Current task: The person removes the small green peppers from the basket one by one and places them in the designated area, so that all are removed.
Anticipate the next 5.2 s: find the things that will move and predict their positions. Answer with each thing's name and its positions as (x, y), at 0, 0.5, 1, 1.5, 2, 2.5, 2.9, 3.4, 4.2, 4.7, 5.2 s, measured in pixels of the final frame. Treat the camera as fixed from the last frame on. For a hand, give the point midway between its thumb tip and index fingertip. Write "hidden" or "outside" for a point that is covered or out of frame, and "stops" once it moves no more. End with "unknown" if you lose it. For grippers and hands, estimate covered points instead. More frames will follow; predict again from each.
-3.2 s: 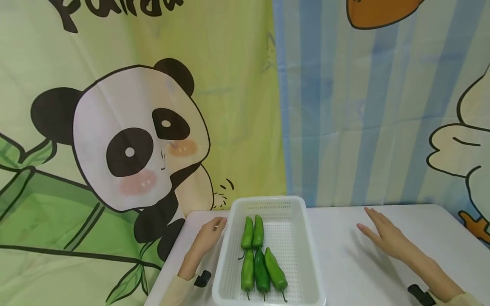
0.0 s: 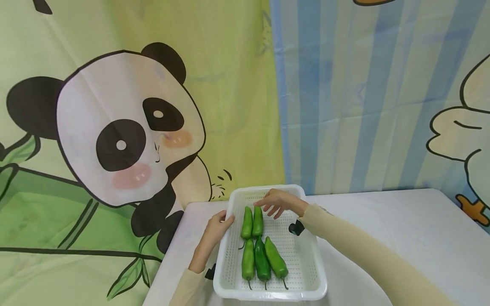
green pepper: (258, 222) (258, 222) (258, 222) (258, 222) (258, 220) (258, 218) (261, 216) (262, 212) (278, 204) (301, 201) (321, 199)
right hand: (256, 206) (256, 212) (256, 213) (256, 212) (255, 210) (255, 207) (258, 203) (260, 198) (276, 188) (297, 186) (317, 186)

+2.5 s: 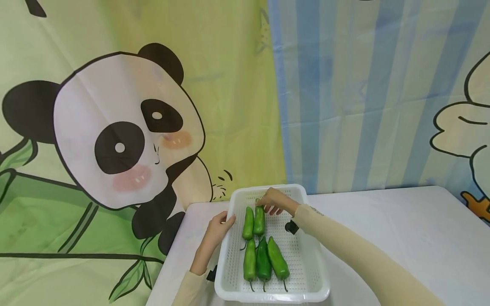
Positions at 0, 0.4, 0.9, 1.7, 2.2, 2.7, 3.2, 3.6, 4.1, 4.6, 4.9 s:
green pepper: (260, 218) (262, 217) (263, 213) (280, 205) (303, 202) (325, 200) (337, 212) (339, 222) stops
right hand: (256, 207) (259, 204) (260, 198) (277, 189) (298, 186) (319, 185) (330, 198) (332, 208) (333, 209) (336, 206) (333, 198)

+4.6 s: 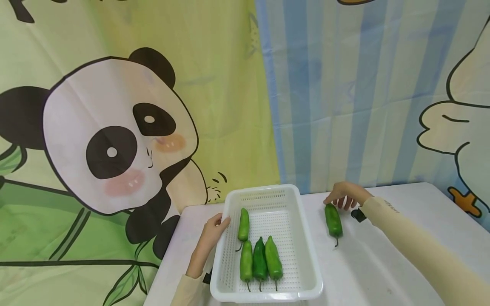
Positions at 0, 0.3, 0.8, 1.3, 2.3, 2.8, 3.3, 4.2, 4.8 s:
right hand: (329, 205) (325, 196) (309, 185) (292, 185) (263, 199) (255, 206) (248, 210) (245, 216) (243, 217)

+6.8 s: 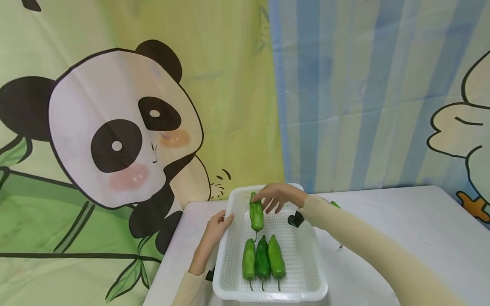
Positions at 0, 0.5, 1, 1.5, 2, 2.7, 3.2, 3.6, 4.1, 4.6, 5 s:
green pepper: (256, 212) (265, 206) (286, 204) (306, 204) (330, 206) (360, 216) (363, 222) stops
right hand: (252, 200) (260, 195) (277, 193) (296, 191) (318, 195) (350, 202) (353, 211) (350, 211) (350, 211) (351, 203) (346, 193)

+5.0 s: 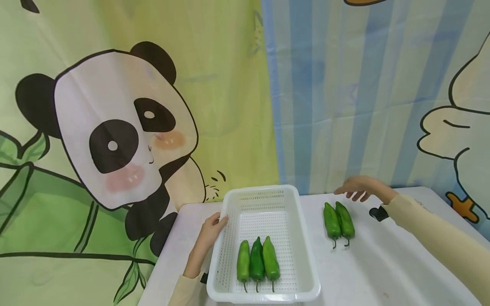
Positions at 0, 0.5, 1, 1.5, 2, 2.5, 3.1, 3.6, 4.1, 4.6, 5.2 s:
right hand: (339, 194) (326, 191) (314, 187) (301, 188) (285, 195) (275, 212) (267, 233) (266, 244) (263, 248) (262, 248) (259, 245)

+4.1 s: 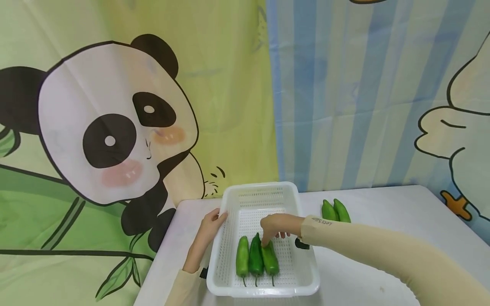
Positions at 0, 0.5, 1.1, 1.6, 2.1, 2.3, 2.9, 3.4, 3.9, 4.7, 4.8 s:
green pepper: (269, 256) (270, 253) (268, 252) (266, 241) (270, 232) (277, 227) (304, 216) (329, 215) (354, 213) (358, 219) (358, 219)
right hand: (262, 244) (261, 244) (259, 241) (258, 231) (261, 219) (268, 215) (297, 204) (322, 202) (347, 202) (354, 211) (354, 210)

